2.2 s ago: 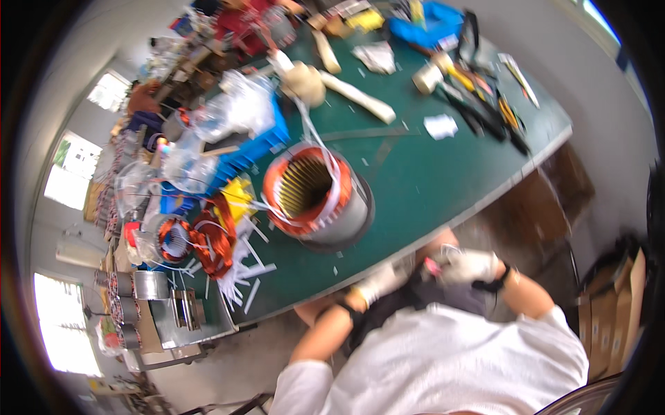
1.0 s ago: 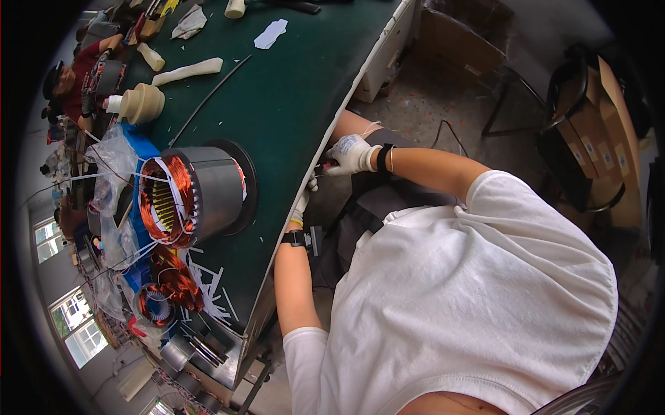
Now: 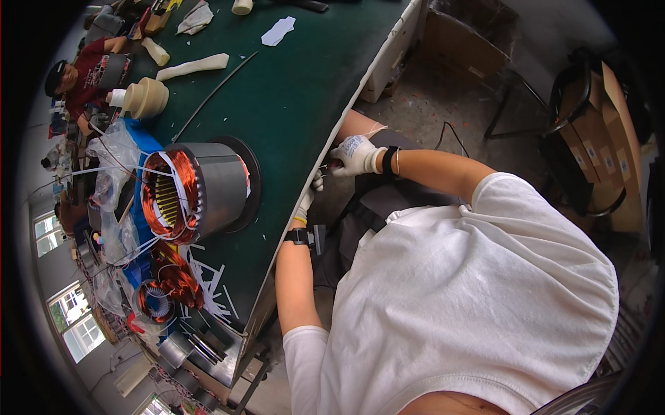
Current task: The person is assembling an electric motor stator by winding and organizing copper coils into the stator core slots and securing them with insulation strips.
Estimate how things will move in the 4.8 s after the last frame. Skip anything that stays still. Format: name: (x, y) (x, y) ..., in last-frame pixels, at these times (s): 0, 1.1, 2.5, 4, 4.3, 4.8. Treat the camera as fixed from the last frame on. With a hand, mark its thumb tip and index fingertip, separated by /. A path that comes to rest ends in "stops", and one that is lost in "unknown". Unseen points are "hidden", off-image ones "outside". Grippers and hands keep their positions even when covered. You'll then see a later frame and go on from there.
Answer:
white binding cord: hidden (238, 211) (244, 214) (262, 200) (265, 164) (300, 167)
flat dark hand tool: (334, 164) (232, 133) (235, 175) hidden (197, 126) (207, 154)
left hand: (309, 160)/(312, 170) (218, 211)/(210, 179) (245, 216)/(247, 224) (197, 208)/(187, 203) (195, 204)/(151, 192) (186, 200)/(183, 201)
right hand: (336, 169)/(341, 160) (248, 173)/(236, 162) (249, 205)/(236, 206) (189, 182)/(189, 179) (186, 146)/(193, 146) (210, 159)/(215, 153)

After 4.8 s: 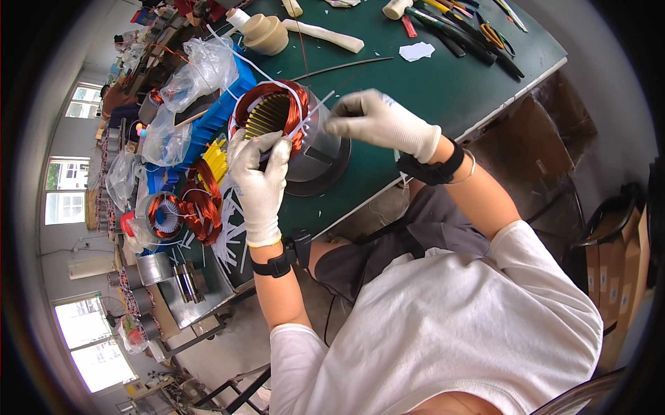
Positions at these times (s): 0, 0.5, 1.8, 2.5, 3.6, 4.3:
white binding cord: (400, 171) (301, 133) (424, 161) (307, 150) (344, 191) (312, 179)
flat dark hand tool: (328, 115) (322, 142) hidden (342, 145) (403, 214) (361, 141)
left hand: (285, 141)/(281, 140) (286, 142)/(282, 141) (286, 144)/(283, 145) (287, 145)/(283, 143) (292, 151)/(285, 162) (298, 165)/(297, 162)
right hand: (332, 121)/(332, 118) (324, 162)/(309, 157) (572, 258)/(574, 256) (327, 177)/(328, 166) (407, 247)/(406, 241) (347, 171)/(330, 158)

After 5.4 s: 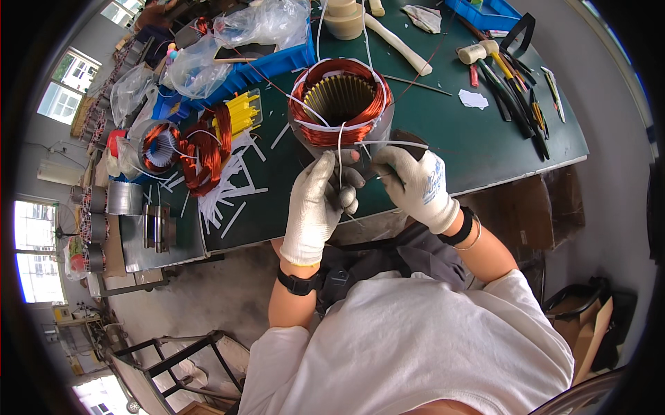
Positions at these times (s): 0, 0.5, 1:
flat dark hand tool: (407, 144) (386, 123) (389, 138)
left hand: (331, 155)/(353, 158) (347, 168)/(353, 163) (359, 169)/(351, 168)
right hand: (380, 167)/(377, 160) (359, 155)/(358, 144) (370, 169)/(361, 157)

